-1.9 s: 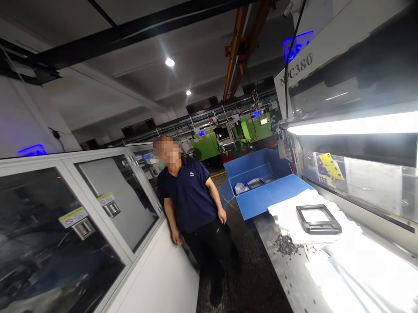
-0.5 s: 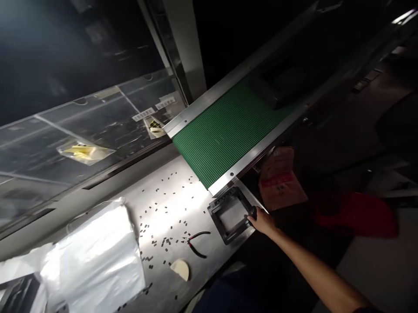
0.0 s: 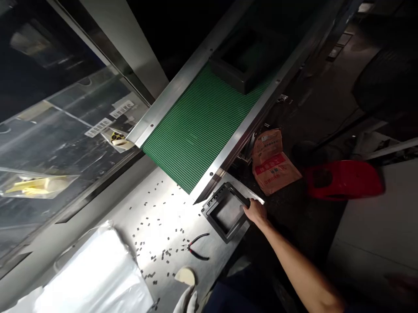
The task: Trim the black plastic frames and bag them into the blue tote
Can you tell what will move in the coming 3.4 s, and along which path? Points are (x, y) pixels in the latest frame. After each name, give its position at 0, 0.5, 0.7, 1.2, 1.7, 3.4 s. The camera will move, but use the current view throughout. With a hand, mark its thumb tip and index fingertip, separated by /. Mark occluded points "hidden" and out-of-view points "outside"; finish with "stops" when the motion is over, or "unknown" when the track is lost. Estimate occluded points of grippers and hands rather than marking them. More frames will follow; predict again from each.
black plastic frame: (226, 211) (217, 267) (216, 299) (226, 306) (288, 253) (306, 229)
right hand: (244, 205)/(249, 202) (254, 246)/(255, 243) (262, 298)/(265, 278) outside/(290, 271) (358, 234)/(335, 227) outside

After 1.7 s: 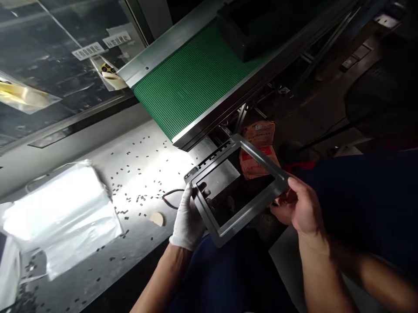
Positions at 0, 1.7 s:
black plastic frame: (236, 189) (257, 180)
left hand: (192, 185)/(204, 186) (205, 182)/(224, 188)
right hand: (288, 178)/(276, 177) (278, 246)/(268, 229)

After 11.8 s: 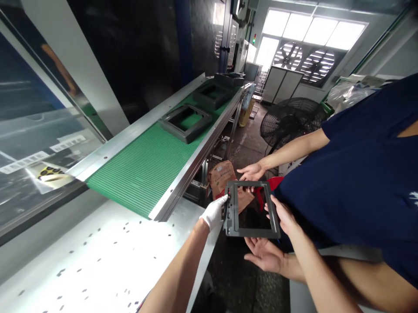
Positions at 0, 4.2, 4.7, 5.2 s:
black plastic frame: (252, 210) (223, 232) (217, 238) (212, 244)
left hand: (228, 197)/(231, 200) (213, 256)/(211, 251) unknown
right hand: (270, 196)/(267, 203) (266, 252)/(251, 247) (267, 265)/(252, 255) (251, 215)/(258, 186)

